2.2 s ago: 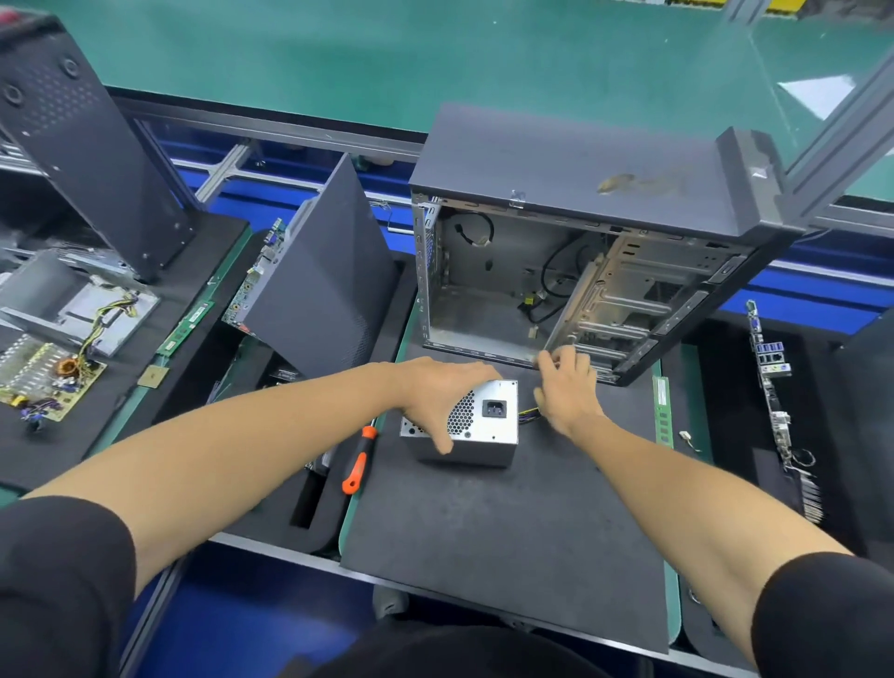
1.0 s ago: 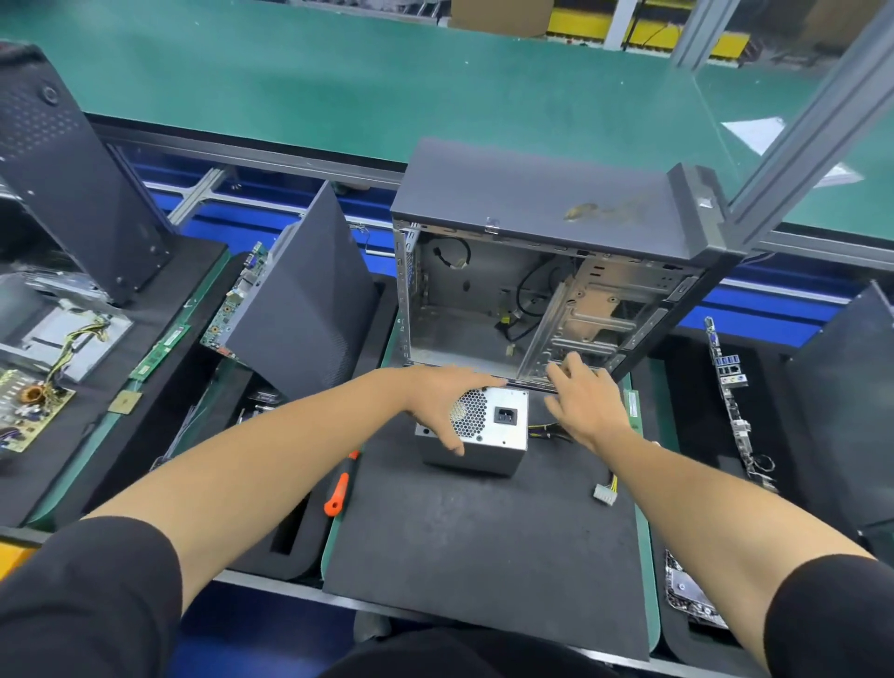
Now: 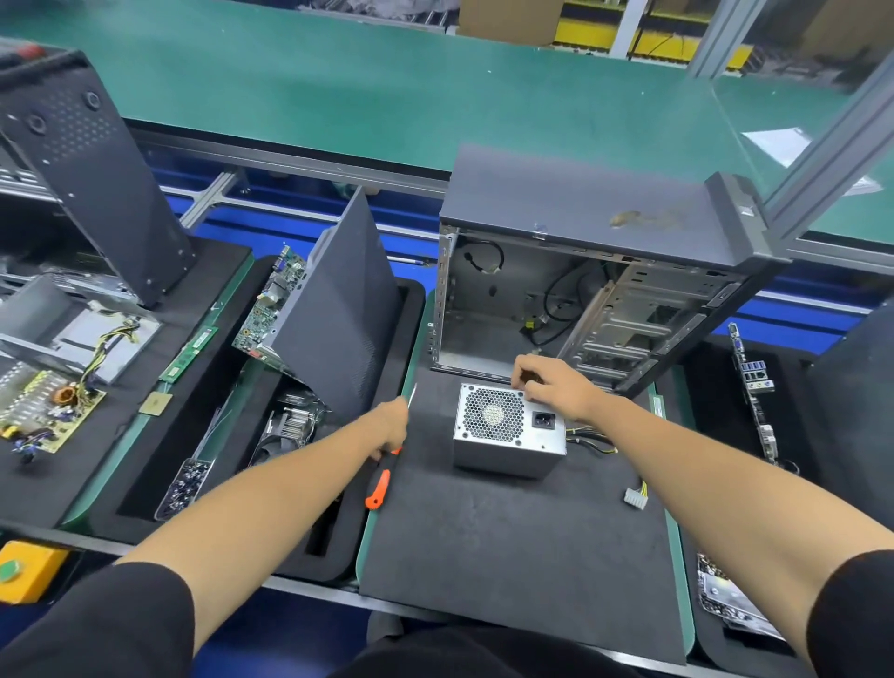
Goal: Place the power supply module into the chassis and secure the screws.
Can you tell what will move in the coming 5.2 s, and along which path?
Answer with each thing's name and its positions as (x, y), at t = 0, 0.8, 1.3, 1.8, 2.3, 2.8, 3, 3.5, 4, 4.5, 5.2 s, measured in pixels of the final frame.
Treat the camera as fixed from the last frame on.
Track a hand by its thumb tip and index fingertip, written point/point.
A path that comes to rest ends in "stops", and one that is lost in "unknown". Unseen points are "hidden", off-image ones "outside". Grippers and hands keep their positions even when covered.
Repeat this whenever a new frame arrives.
orange and black screwdriver: (386, 472) (522, 385) (564, 302) (553, 308) (550, 305) (551, 305) (551, 307) (559, 322) (565, 324) (570, 329) (573, 329)
left hand: (393, 433)/(401, 425) (501, 357)/(509, 366) (515, 383)/(510, 356) (515, 381)/(517, 382) (513, 379)/(514, 383) (512, 378)/(511, 385) (515, 382)/(514, 385) (522, 391)/(525, 385) stops
right hand: (530, 389)/(522, 391) (504, 381)/(498, 356) (525, 314)/(548, 306) (520, 314)/(539, 306) (516, 311)/(530, 304) (518, 312)/(535, 305) (516, 315)/(534, 308) (513, 308)/(520, 290) (527, 324)/(543, 310) (556, 342)/(543, 345) (550, 340)/(542, 334)

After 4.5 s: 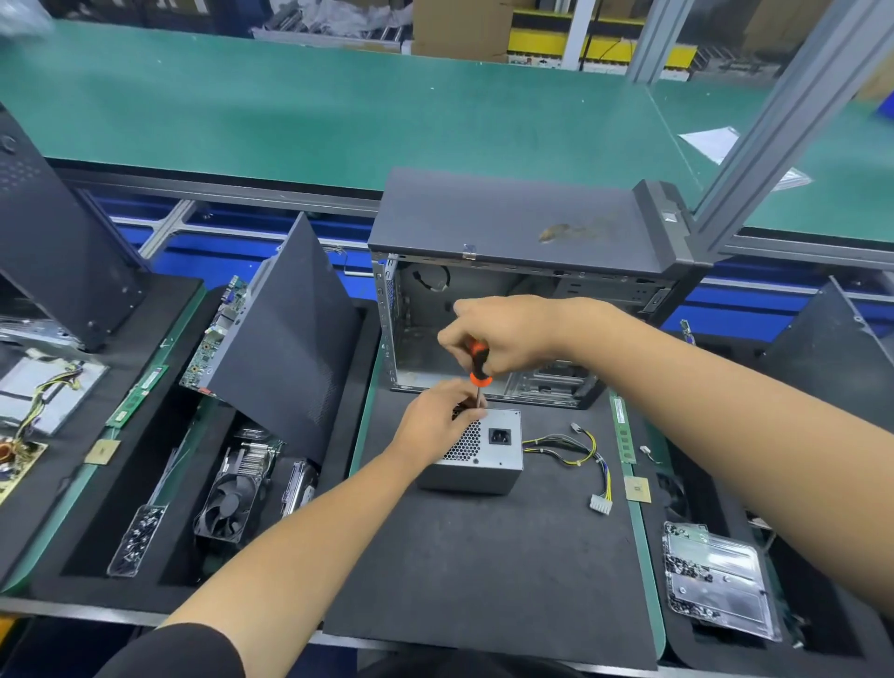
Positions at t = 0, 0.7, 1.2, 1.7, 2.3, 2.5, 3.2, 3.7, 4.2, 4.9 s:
right hand: (494, 362)/(480, 367) (488, 360)/(480, 355) (483, 335)/(490, 327) (486, 365)/(469, 349) (493, 357)/(485, 346) (498, 360)/(482, 353) (482, 351)/(480, 341) (464, 333)/(475, 309) (484, 351)/(472, 349) (467, 332)/(475, 325)

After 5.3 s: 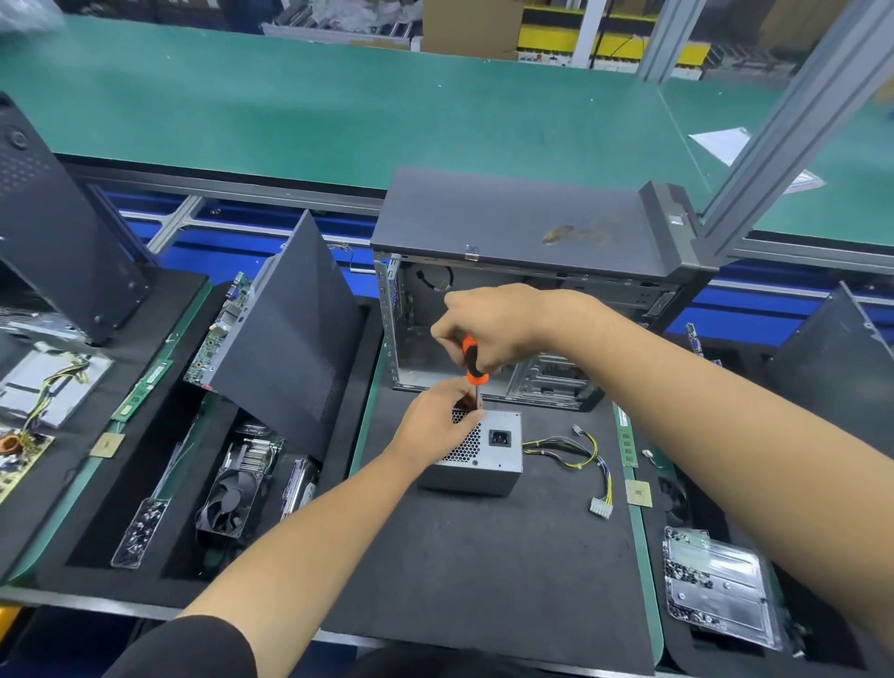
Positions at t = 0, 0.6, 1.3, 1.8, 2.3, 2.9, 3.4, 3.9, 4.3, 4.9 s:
right hand: (486, 361)/(469, 357) (476, 348)/(484, 334) (463, 334)/(491, 330) (488, 362)/(471, 370) (468, 343)/(482, 338) (463, 349)/(468, 326) (477, 356)/(470, 359) (456, 319)/(478, 319) (479, 360)/(465, 360) (464, 345)/(466, 336)

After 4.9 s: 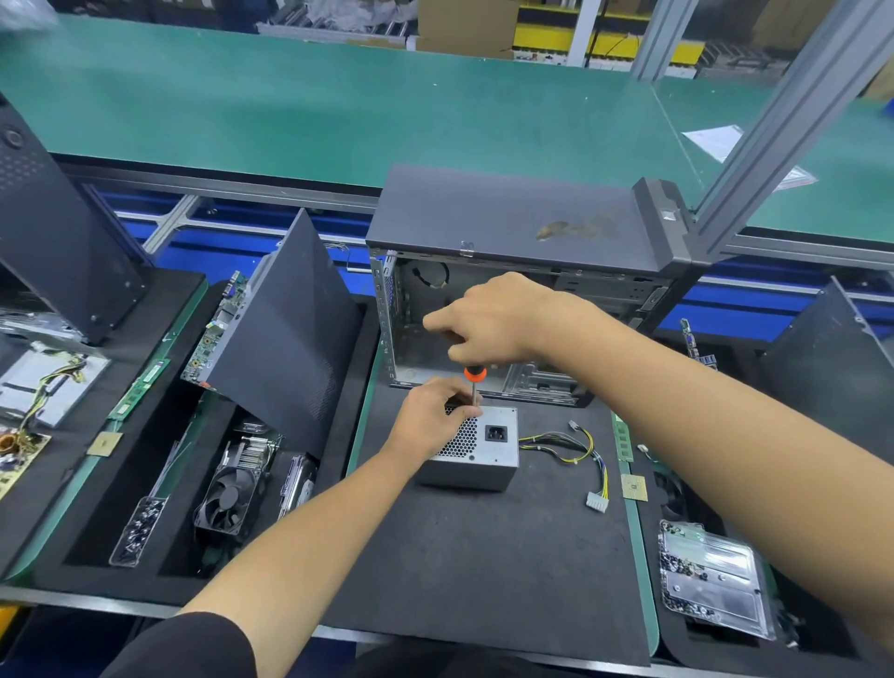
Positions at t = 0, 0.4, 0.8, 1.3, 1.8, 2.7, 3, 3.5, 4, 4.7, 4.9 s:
orange and black screwdriver: (475, 369) (470, 364) (479, 371) (484, 369) (483, 356) (486, 360) (478, 359) (486, 351) (502, 330) (515, 332) (507, 339)
left hand: (479, 412)/(479, 402) (479, 412)/(479, 403) (478, 411)/(481, 402) (479, 412)/(482, 400) (477, 411)/(480, 402) (477, 413)/(477, 401) (477, 414)/(477, 400) (477, 411)/(467, 381) (476, 407)/(454, 388) (483, 420)/(462, 369) (477, 413)/(476, 397)
right hand: (459, 340)/(461, 332) (471, 360)/(453, 358) (464, 349)/(469, 340) (462, 351)/(470, 324) (487, 363)/(460, 342) (472, 332)/(486, 324) (482, 362)/(471, 350) (489, 353)/(479, 341) (510, 329)/(502, 316) (520, 329)/(522, 315) (510, 334)/(510, 319)

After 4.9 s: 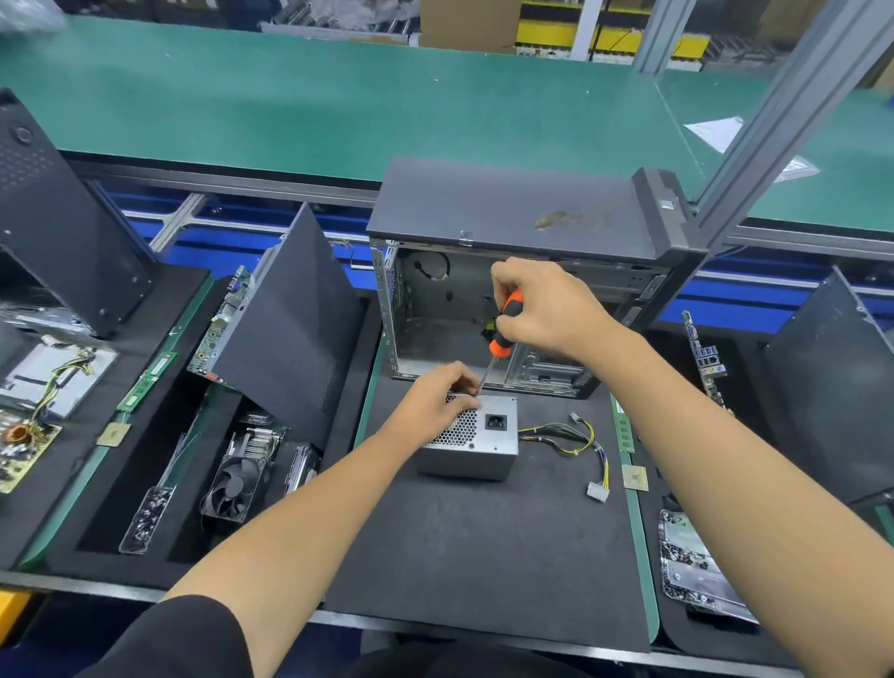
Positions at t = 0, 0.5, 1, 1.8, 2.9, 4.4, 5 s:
orange and black screwdriver: (506, 327) (498, 327) (484, 330) (478, 333) (488, 337) (482, 340) (462, 380)
small screw: hidden hidden hidden hidden hidden (445, 389) (377, 424)
left hand: (477, 403)/(476, 386) (479, 402)/(477, 389) (477, 399)/(473, 390) (478, 400)/(475, 392) (478, 399)/(475, 392) (454, 385)/(436, 355) (393, 418)/(391, 411)
right hand: (508, 322)/(508, 307) (500, 324)/(501, 308) (487, 332)/(480, 315) (488, 330)/(469, 327) (503, 329)/(472, 331) (489, 347)/(484, 330) (476, 398)/(475, 381)

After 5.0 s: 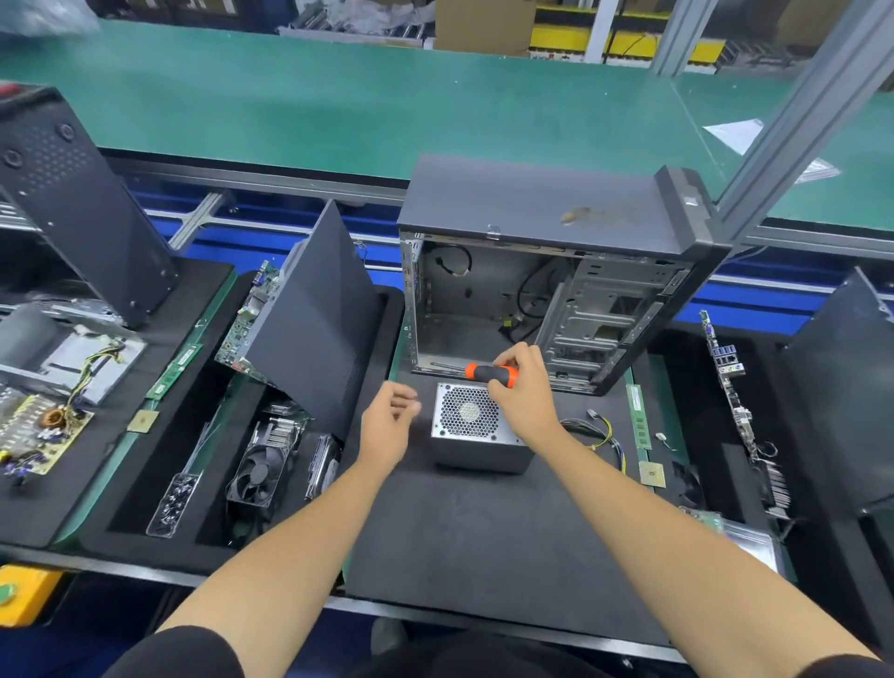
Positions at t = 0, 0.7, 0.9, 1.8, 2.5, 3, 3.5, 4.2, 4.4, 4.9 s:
orange and black screwdriver: (485, 372) (486, 374) (486, 368) (532, 362) (521, 320) (506, 317) (481, 314) (475, 316) (479, 317) (490, 315)
silver power supply with cables: (482, 426) (482, 426) (482, 426) (517, 421) stops
small screw: (412, 405) (426, 496) (454, 494) (454, 494) hidden hidden hidden hidden hidden hidden
left hand: (415, 409)/(413, 402) (429, 508)/(432, 490) (429, 463)/(425, 466) (493, 393)/(480, 389) (494, 388)/(486, 380) (482, 383)/(485, 380) (484, 381)/(480, 376) (503, 377)/(479, 384) (496, 374)/(479, 384) (483, 374)/(476, 386)
right hand: (498, 390)/(498, 373) (498, 390)/(498, 373) (500, 383)/(501, 369) (542, 372)/(545, 362) (514, 312)/(519, 301) (494, 311)/(504, 303) (470, 313)/(477, 303) (468, 311)/(469, 299) (479, 313)/(476, 301) (477, 304)/(495, 294)

